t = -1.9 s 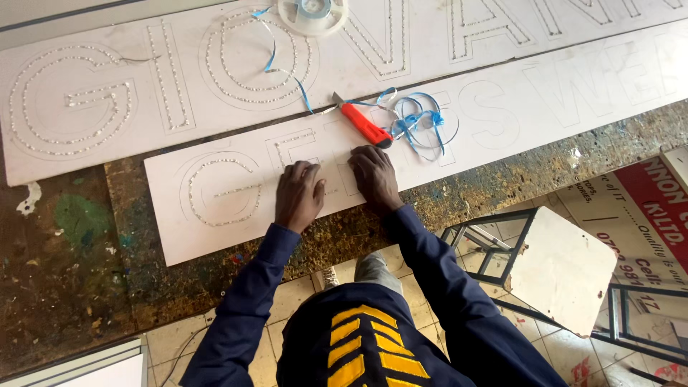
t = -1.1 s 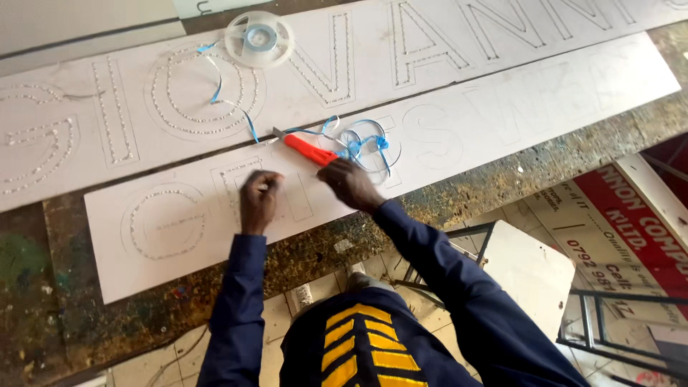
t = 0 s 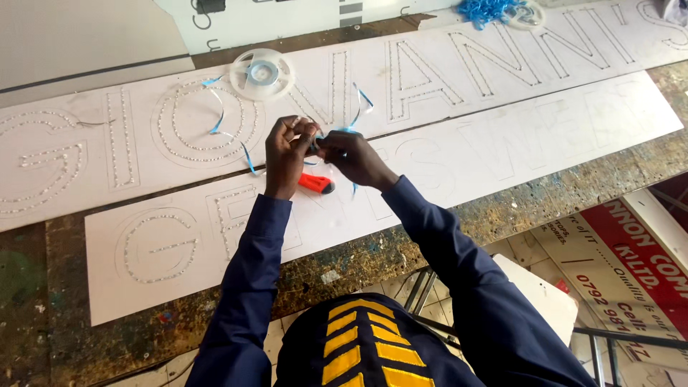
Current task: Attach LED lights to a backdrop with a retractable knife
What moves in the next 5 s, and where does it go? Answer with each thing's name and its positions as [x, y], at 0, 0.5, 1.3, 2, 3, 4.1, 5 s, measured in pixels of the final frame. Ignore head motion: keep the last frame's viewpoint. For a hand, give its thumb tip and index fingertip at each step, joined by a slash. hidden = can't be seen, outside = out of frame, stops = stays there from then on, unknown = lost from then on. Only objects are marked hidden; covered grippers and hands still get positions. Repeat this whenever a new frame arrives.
red retractable knife: [314, 183] [314, 183] [314, 183] [314, 183] [302, 176] [284, 133] [277, 126]
LED strip with blue backing: [319, 138] [298, 176] [303, 163] [343, 135] [368, 146] [370, 144] [363, 147]
left hand: [311, 126]/[304, 119] [252, 129]/[234, 118] [271, 149]/[276, 165] [166, 102]/[178, 114] [287, 179]/[299, 160] [283, 144]/[281, 129] [279, 123]/[278, 122]
right hand: [323, 152]/[317, 150] [298, 202]/[301, 202] [290, 160]/[280, 138] [389, 125]/[385, 128] [315, 187]/[311, 187] [328, 177]/[326, 174] [291, 167]/[289, 167]

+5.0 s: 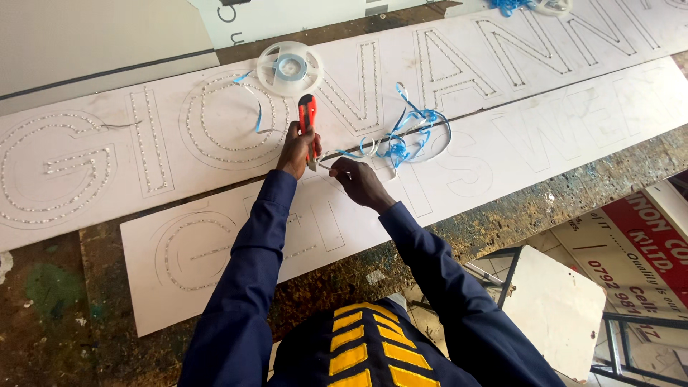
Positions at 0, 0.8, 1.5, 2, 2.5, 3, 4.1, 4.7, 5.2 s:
red retractable knife: [308, 127] [312, 122] [311, 124] [315, 125] [330, 121] [320, 95] [341, 126] [340, 138] [324, 136]
LED strip with blue backing: [396, 145] [395, 146] [395, 140] [397, 134] [398, 139] [397, 138] [400, 125] [406, 120] [413, 122]
left hand: [313, 124]/[310, 123] [311, 168]/[308, 150] [319, 117]/[320, 96] [319, 106]/[323, 99] [314, 119]/[313, 107] [325, 119]/[324, 107] [341, 133]/[345, 141] [342, 141]/[343, 156] [331, 153]/[335, 134]
right hand: [333, 171]/[330, 170] [351, 165]/[347, 164] [337, 164]/[331, 159] [336, 163]/[333, 164] [349, 156]/[346, 153] [346, 157]/[343, 157] [365, 116]/[362, 105] [354, 109]/[350, 107] [385, 112]/[380, 98]

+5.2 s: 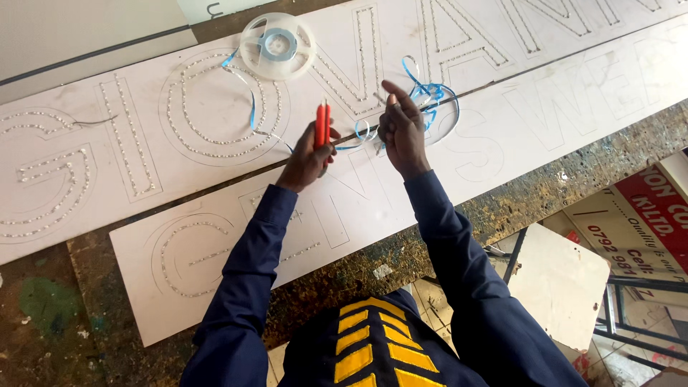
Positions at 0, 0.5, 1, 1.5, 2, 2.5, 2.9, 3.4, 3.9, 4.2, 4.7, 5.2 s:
red retractable knife: [323, 127] [297, 83] [307, 85] [299, 95] stops
LED strip with blue backing: [421, 110] [406, 120] [403, 121] [396, 128] [401, 133] [402, 135] [406, 135] [408, 135] [408, 138] [408, 137] [409, 136] [415, 145]
left hand: [332, 147]/[334, 125] [302, 86]/[301, 80] [314, 93]/[306, 74] [342, 134]/[341, 127] [319, 165]/[320, 145] [357, 163]/[359, 160] [361, 152]/[364, 143] [363, 149]/[372, 144] [351, 145]/[355, 134] [352, 165]/[362, 156] [359, 161]/[361, 157] [366, 160]/[361, 156]
right hand: [390, 100]/[384, 82] [361, 127]/[353, 120] [364, 132]/[357, 122] [345, 145]/[338, 131] [371, 162]/[365, 162] [368, 173]/[362, 165] [373, 174]/[366, 166] [371, 176]/[362, 165] [369, 175]/[362, 164] [369, 176]/[361, 164] [377, 178]/[367, 168] [379, 190]/[368, 180]

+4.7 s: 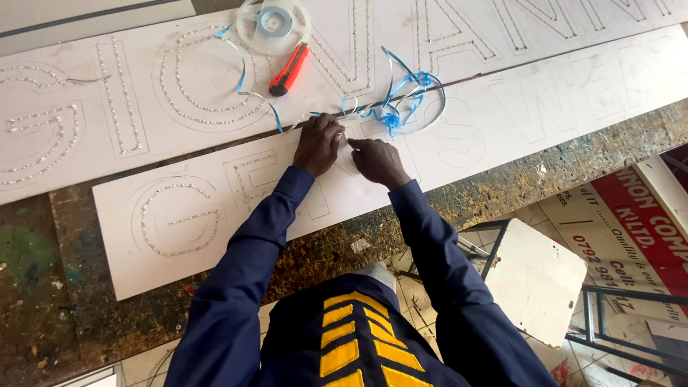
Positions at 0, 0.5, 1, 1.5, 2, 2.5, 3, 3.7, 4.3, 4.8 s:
LED strip with blue backing: [390, 113] [395, 121] [397, 130] [394, 131] [395, 133] [395, 136] [393, 137] [396, 135] [390, 144] [392, 145]
left hand: [340, 135]/[343, 132] [347, 134]/[342, 130] [349, 138]/[341, 132] [352, 145]/[345, 134] [351, 156]/[347, 137] [350, 169]/[353, 150] [351, 168]/[350, 148] [355, 185]/[360, 173] [356, 200]/[365, 186] [358, 201]/[368, 189]
right hand: [357, 152]/[348, 142] [358, 164]/[348, 154] [365, 179]/[355, 168] [365, 179]/[354, 168] [365, 181]/[354, 169] [365, 184]/[354, 167] [360, 190]/[355, 175] [372, 191]/[371, 189] [372, 204]/[368, 195] [380, 197]/[378, 190]

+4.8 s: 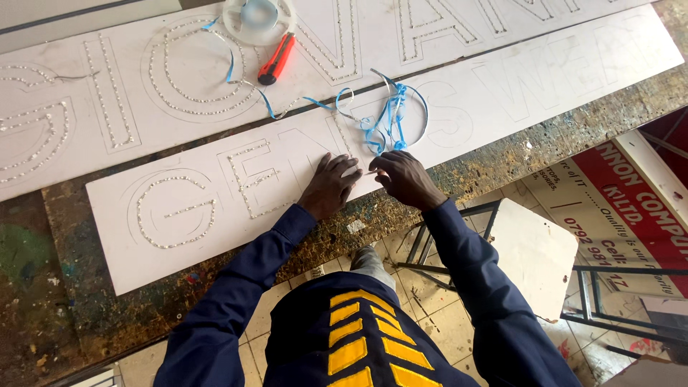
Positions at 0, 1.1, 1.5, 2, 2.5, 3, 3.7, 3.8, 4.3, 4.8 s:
left hand: [354, 184]/[363, 173] [361, 172]/[359, 160] [361, 179]/[361, 164] [359, 175]/[360, 173] [357, 185]/[354, 185] [354, 186]/[350, 181] [349, 182]/[348, 179] [349, 180]/[348, 179] [347, 178]/[347, 178] [346, 170]/[346, 172]
right hand: [375, 179]/[373, 172] [371, 165]/[365, 149] [371, 172]/[367, 175] [363, 175]/[360, 174] [364, 173]/[358, 171] [365, 177]/[360, 176] stops

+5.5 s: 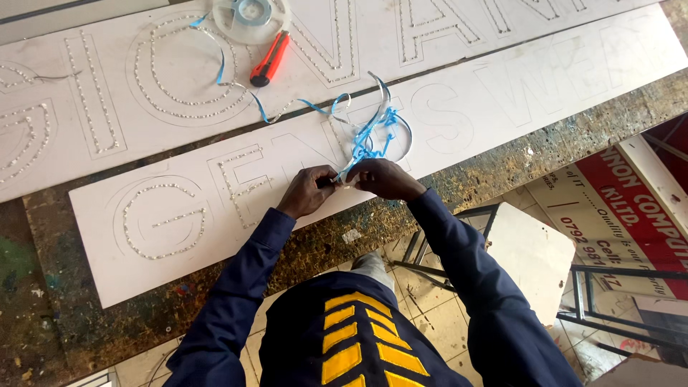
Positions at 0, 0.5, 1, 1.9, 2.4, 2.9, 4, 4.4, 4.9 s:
LED strip with blue backing: [368, 140] [368, 142] [372, 140] [371, 137] [358, 142] [336, 139] [278, 152] [267, 148] [247, 143]
left hand: [340, 180]/[341, 181] [339, 182]/[340, 182] [343, 176]/[339, 173] [341, 177]/[339, 173] [323, 154]/[326, 153] [260, 95]/[259, 93] [334, 154]/[341, 154] [247, 112]/[255, 93] [323, 161]/[327, 158]

